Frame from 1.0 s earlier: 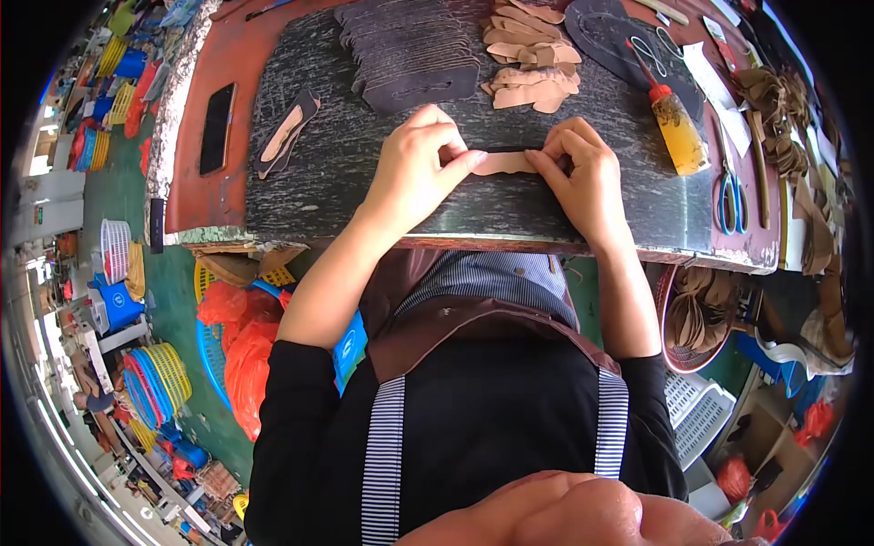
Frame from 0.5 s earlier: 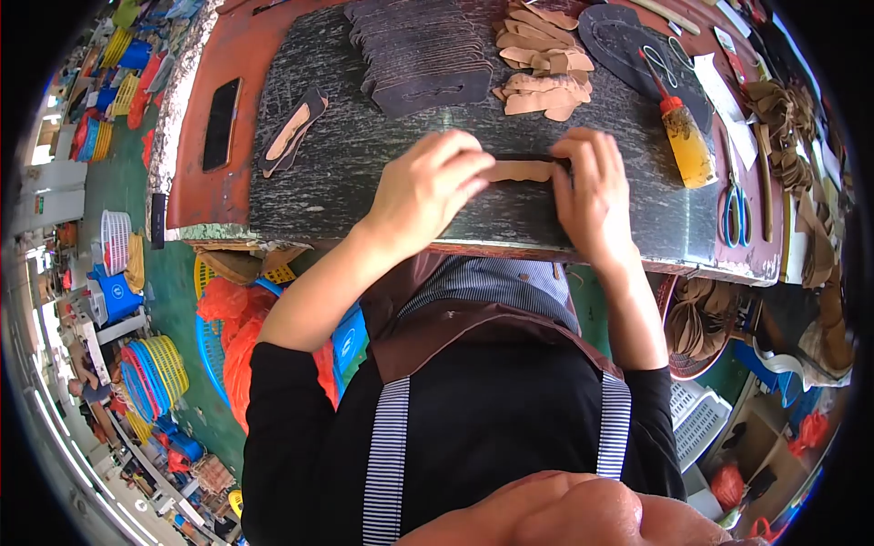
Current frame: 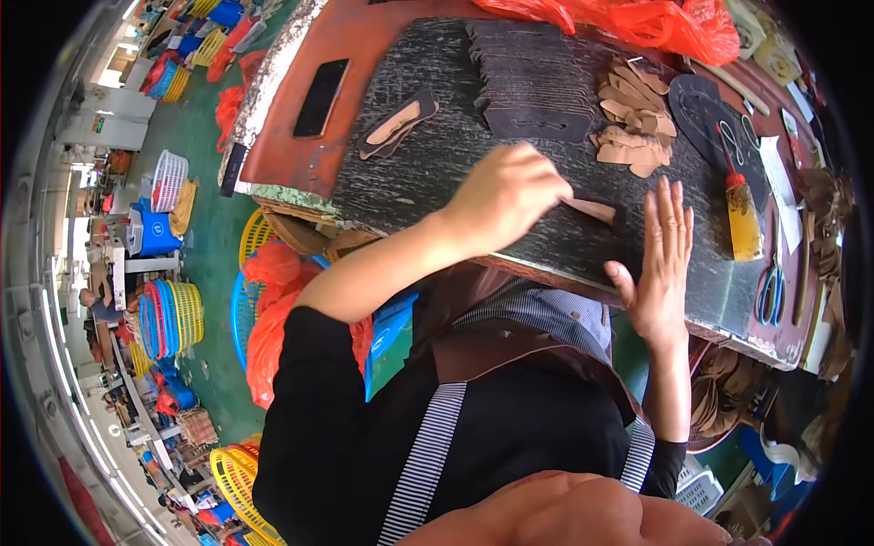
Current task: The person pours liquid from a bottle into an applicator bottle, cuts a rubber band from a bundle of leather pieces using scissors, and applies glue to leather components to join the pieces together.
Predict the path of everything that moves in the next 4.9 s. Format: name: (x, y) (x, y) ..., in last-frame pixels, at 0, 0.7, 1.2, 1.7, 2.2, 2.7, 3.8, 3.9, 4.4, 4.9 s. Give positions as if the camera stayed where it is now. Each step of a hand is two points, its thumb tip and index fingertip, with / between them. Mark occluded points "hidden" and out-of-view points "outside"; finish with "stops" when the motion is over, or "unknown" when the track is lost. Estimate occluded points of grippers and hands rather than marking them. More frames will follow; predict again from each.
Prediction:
tan and dark layered leather strip: (574, 206) (401, 119) stops
dark slotted leather piece: (537, 126) (537, 126) (537, 126) (535, 126) (582, 201) stops
yellow glue bottle with red nozzle: (743, 218) (743, 218) (743, 218) (744, 218) (780, 233) (675, 211) (685, 219) (692, 222) (714, 238) (705, 228)
left hand: (552, 203)/(560, 196) (343, 89)/(318, 65) (494, 140)/(500, 117) (499, 137)/(504, 130) (541, 217)/(557, 207) (548, 244)/(561, 219) (550, 251)/(562, 218) (553, 258)/(568, 217) (567, 278)/(592, 218) (569, 276)/(592, 219)
right hand: (602, 260)/(653, 190) (612, 226)/(643, 178) (637, 221)/(661, 180) (746, 228)/(768, 225) (793, 250)/(801, 230) (670, 219)/(713, 181) (667, 220)/(723, 188) (677, 222)/(730, 191) (713, 238)/(744, 215) (709, 232)/(736, 200)

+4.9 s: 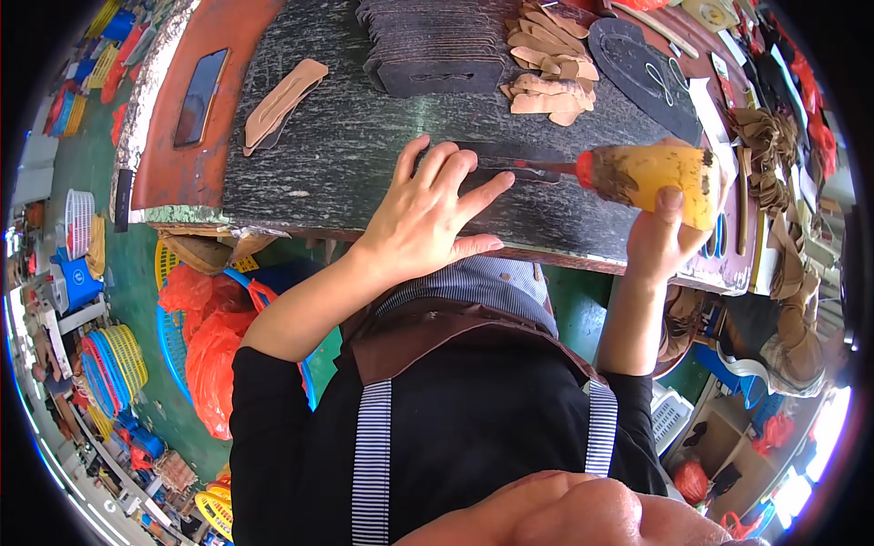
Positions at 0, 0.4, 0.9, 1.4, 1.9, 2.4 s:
yellow glue bottle with red nozzle: (650, 179) (606, 156) (645, 177) (617, 165) (670, 189) (682, 159)
left hand: (495, 245)/(514, 179) (494, 246)/(513, 180) (497, 246)/(512, 179) (496, 244)/(515, 180) (503, 239)/(511, 175) (524, 100)/(517, 89)
right hand: (659, 184)/(683, 148) (589, 161)/(651, 122) (640, 183)/(691, 152) (583, 169)/(648, 129) (668, 185)/(709, 165) (674, 172)/(696, 177)

